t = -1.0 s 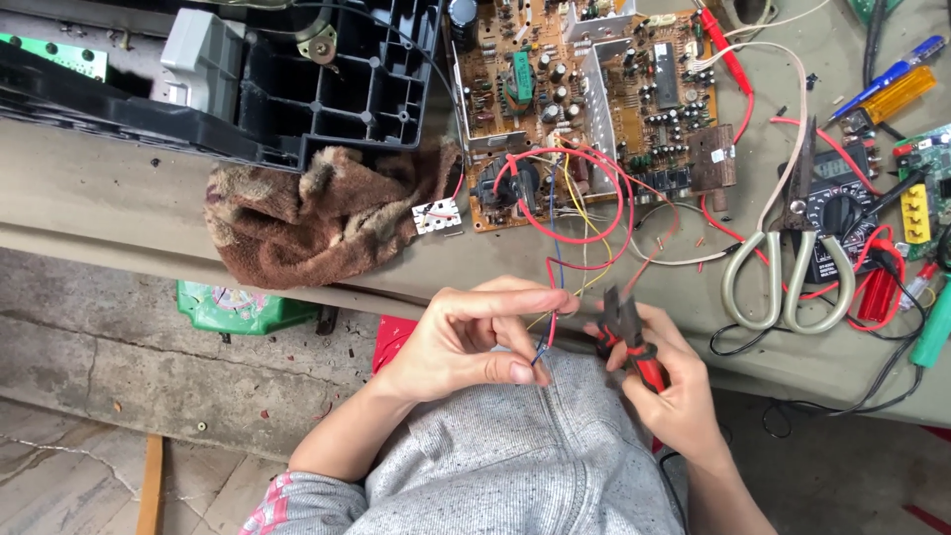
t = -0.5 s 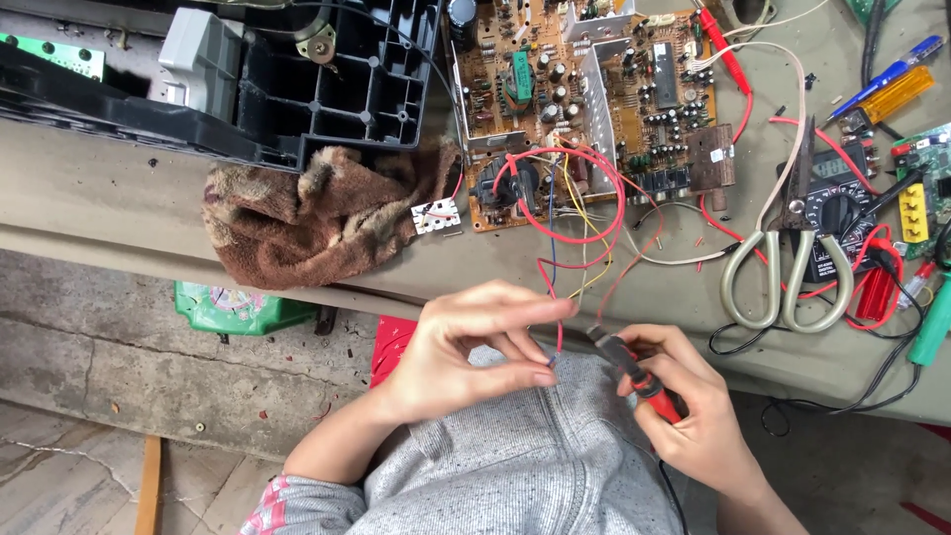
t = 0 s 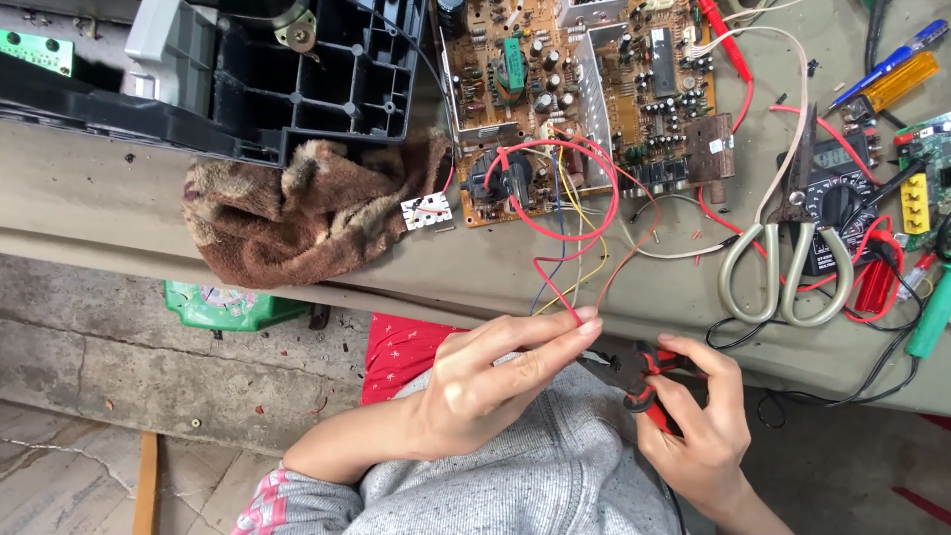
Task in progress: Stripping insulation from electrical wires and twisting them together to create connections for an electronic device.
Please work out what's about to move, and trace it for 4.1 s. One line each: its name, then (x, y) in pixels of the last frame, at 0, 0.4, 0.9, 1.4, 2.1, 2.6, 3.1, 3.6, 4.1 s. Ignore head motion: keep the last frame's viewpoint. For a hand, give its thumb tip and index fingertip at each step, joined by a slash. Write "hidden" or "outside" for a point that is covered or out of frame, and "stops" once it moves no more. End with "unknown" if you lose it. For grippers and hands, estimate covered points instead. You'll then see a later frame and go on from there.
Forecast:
red-handled pliers: (651, 382) (653, 377) (659, 383) (660, 386) (662, 392) (641, 395) (707, 398) (790, 243) (806, 240)
thin red wire: (551, 287) (561, 294) (568, 301) (570, 307) (585, 308) (578, 302) (575, 304) (566, 297) (533, 264)
left hand: (560, 347)/(585, 331) (554, 362)/(597, 343) (554, 370)/(606, 361) (561, 386)/(608, 379) (590, 400)/(623, 377) (584, 409)/(611, 344) (579, 404)/(593, 324) (572, 384)/(562, 286) (523, 325)/(494, 273)
right hand: (660, 381)/(648, 377) (671, 374)/(656, 372) (677, 376)/(660, 378) (669, 375)/(665, 378) (686, 386)/(687, 397) (638, 392)/(635, 399) (674, 419)/(677, 426) (733, 262)/(770, 263) outside

